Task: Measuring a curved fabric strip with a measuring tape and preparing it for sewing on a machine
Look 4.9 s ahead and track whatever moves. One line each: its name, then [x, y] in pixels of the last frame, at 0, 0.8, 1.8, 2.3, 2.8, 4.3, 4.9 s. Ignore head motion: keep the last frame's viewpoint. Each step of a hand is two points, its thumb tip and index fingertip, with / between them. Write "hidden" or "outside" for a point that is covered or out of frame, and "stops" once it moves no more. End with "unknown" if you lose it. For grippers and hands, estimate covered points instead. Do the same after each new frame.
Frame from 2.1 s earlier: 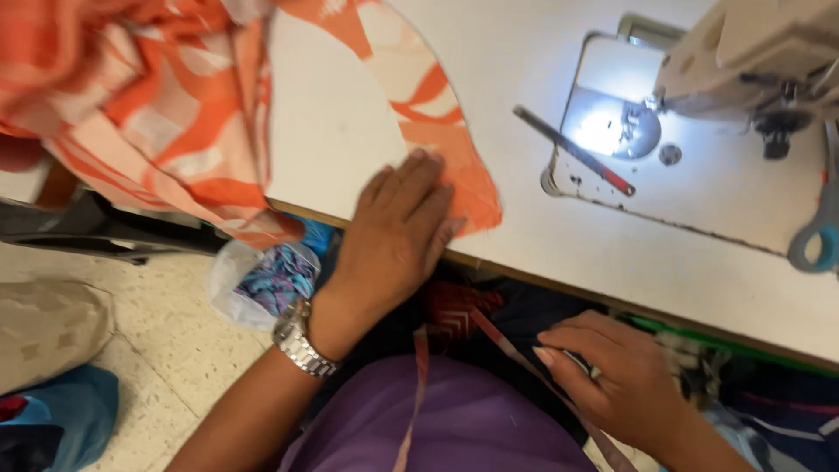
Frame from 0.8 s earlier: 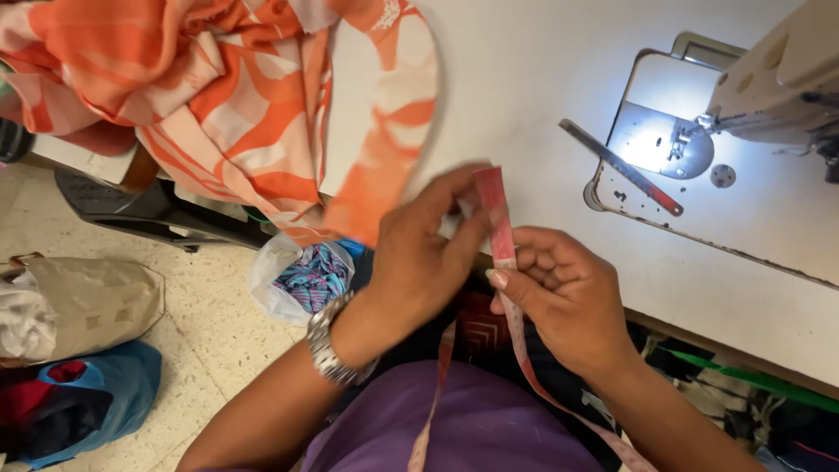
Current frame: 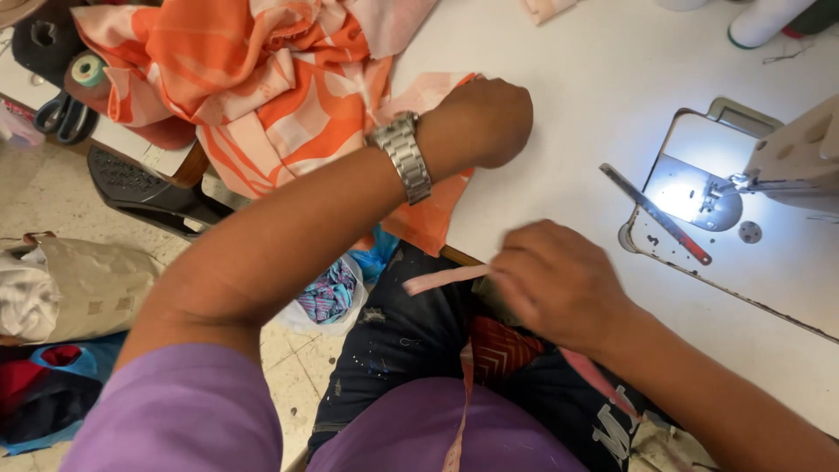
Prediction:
curved orange and white fabric strip: [433, 197] [561, 177] hidden hidden hidden [542, 117] [544, 144]
pink measuring tape: [472, 273] [639, 358] hidden hidden hidden [565, 262] [558, 286]
left hand: [496, 127]/[500, 136] [530, 80]/[549, 77] unknown
right hand: [495, 266]/[500, 264] [571, 261]/[541, 251] unknown

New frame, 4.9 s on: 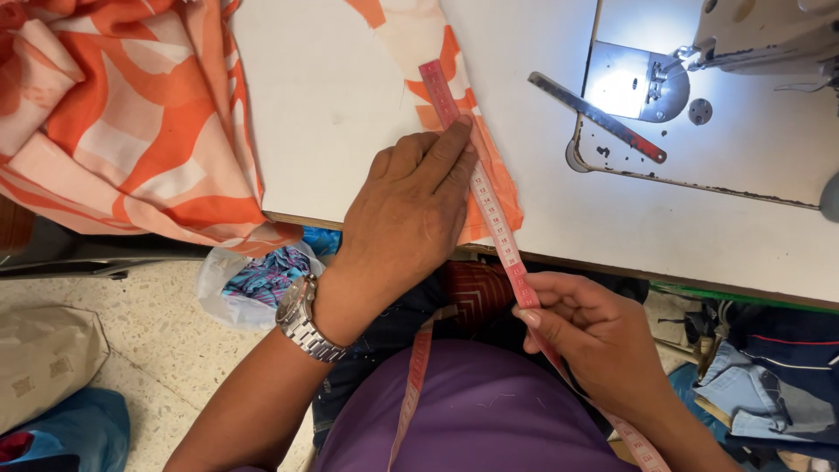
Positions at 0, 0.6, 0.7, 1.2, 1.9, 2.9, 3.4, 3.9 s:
curved orange and white fabric strip: [443, 81] [446, 60] [447, 63] [461, 75] [468, 92] stops
pink measuring tape: [503, 243] [504, 240] [503, 240] [492, 238] [492, 251] stops
left hand: [464, 184]/[472, 144] [470, 192]/[485, 151] [470, 193]/[485, 153] [464, 199]/[482, 153] [468, 193]/[472, 169] [493, 223]/[471, 163] [493, 223]/[472, 164] [487, 217]/[470, 165]
right hand: [523, 314]/[517, 283] [509, 280]/[504, 242] [511, 278]/[504, 242] [502, 259]/[487, 233] [499, 273]/[492, 243] [504, 273]/[502, 238] [510, 247]/[501, 241] [517, 242]/[501, 244]

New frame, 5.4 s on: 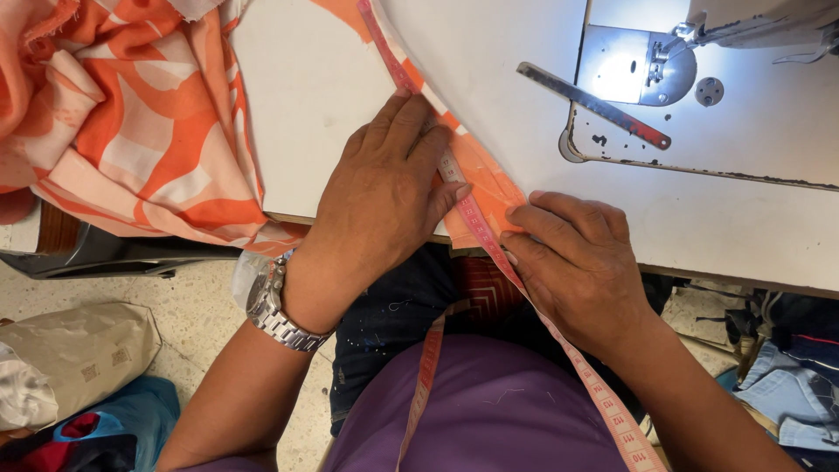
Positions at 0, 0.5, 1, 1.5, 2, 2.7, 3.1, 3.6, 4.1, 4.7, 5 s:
curved orange and white fabric strip: [439, 111] [452, 97] [454, 100] [464, 108] [479, 103] [475, 101] [474, 100] [475, 95] [476, 98] [482, 108] [481, 109]
pink measuring tape: [488, 241] [488, 238] [487, 239] [506, 249] [525, 248] [516, 243] [516, 241] [512, 234] [507, 226] stops
left hand: [465, 189]/[443, 137] [462, 185]/[439, 136] [462, 180]/[443, 133] [489, 209]/[474, 174] [510, 215]/[494, 171] [509, 216]/[493, 168] [509, 215]/[494, 167] [507, 205]/[478, 148] [472, 147]/[433, 83] [462, 131]/[429, 78] [462, 133]/[430, 80]
right hand: [518, 237]/[503, 239] [512, 240]/[505, 239] [514, 242]/[506, 238] [533, 238]/[533, 238] [558, 228]/[559, 229] [524, 263]/[518, 265] [524, 267]/[519, 268] [528, 265]/[518, 268] [529, 269]/[519, 269] [526, 267]/[521, 269] [523, 264]/[525, 269]

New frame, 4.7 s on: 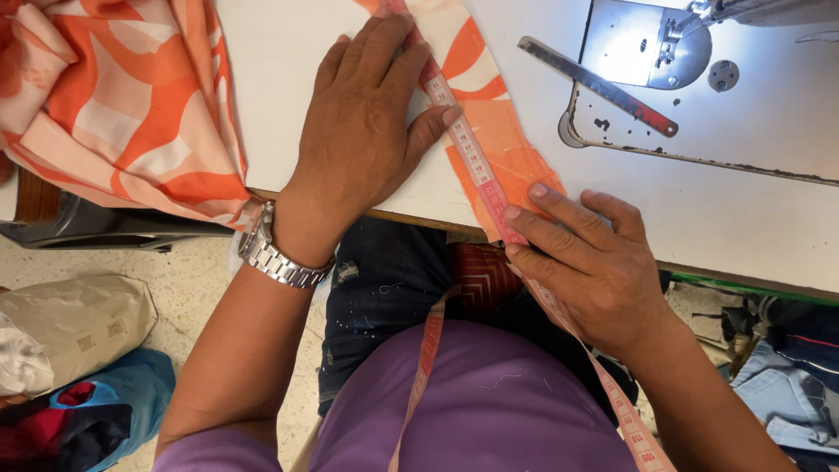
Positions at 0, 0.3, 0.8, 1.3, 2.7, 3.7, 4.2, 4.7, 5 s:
curved orange and white fabric strip: [477, 84] [476, 85] [476, 86] [479, 84] [460, 61] [455, 39] [458, 41] [438, 32] [439, 27]
pink measuring tape: [501, 212] [500, 214] [501, 217] [502, 219] [498, 213] [483, 200] [484, 204] stops
left hand: [456, 109]/[423, 50] [456, 111]/[424, 52] [456, 108]/[425, 50] [457, 108]/[426, 47] [455, 110]/[421, 43] [451, 106]/[409, 40] stops
right hand: [516, 255]/[511, 257] [513, 252]/[515, 257] [511, 254]/[513, 260] [509, 258]/[514, 265] [522, 258]/[514, 260] outside outside outside outside

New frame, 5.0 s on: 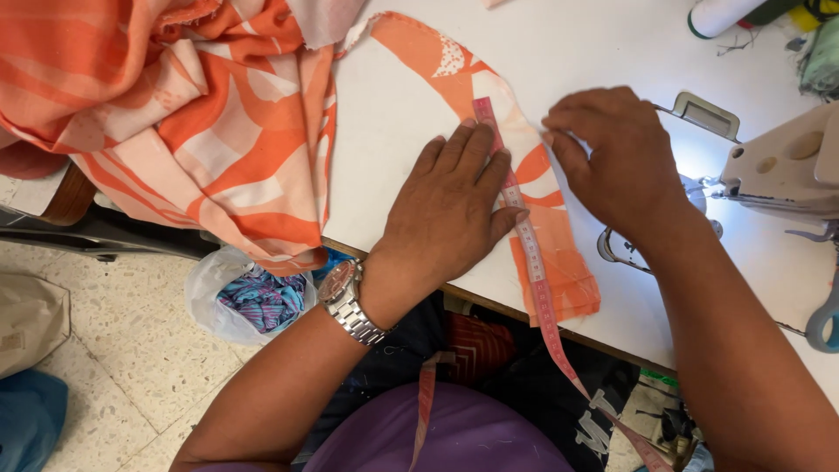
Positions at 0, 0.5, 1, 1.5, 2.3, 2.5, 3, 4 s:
curved orange and white fabric strip: [527, 151] [526, 152] [516, 145] [536, 145] [535, 162] [532, 160] [523, 145] [530, 128]
pink measuring tape: [541, 299] [548, 298] [559, 334] [556, 301] [550, 300] [551, 295] [554, 343] [560, 340]
left hand: [523, 211]/[502, 155] [526, 210]/[520, 160] [513, 207]/[508, 167] [551, 241]/[519, 162] [541, 236]/[528, 178] [537, 233]/[532, 183] [552, 233]/[559, 227] [548, 209]/[548, 213]
right hand: [554, 134]/[547, 122] [556, 166]/[552, 162] [589, 172]/[578, 157] [552, 211]/[533, 207] [579, 250]/[571, 236] [573, 274]/[562, 265] [569, 281]/[556, 273] [575, 291]/[563, 296]

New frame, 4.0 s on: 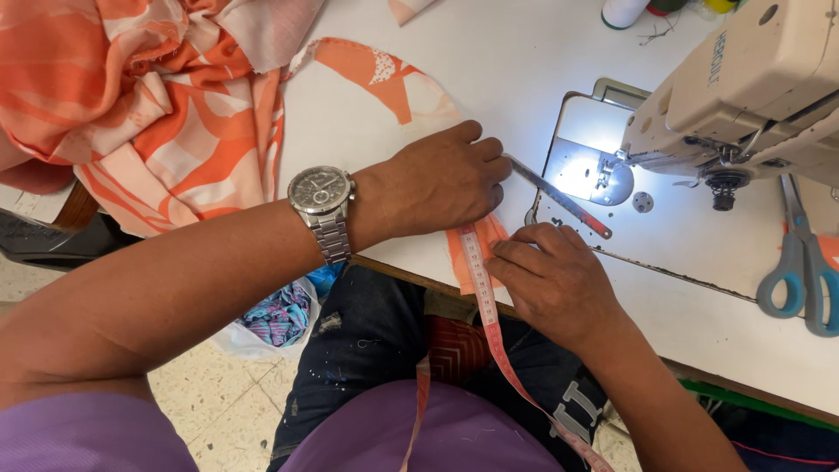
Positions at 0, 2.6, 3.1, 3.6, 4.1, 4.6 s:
curved orange and white fabric strip: [439, 115] [457, 139] [453, 139] [453, 137] [466, 132] [464, 256]
pink measuring tape: [488, 308] [475, 275] [475, 275] [475, 275] [479, 288] [460, 438]
left hand: [471, 189]/[475, 193] outside outside outside [448, 160]/[463, 145] [472, 362]/[472, 287]
right hand: [498, 260]/[489, 267] [509, 256]/[491, 261] [508, 253]/[492, 256] [506, 255]/[489, 253] [502, 250]/[494, 248] [450, 378]/[449, 377]

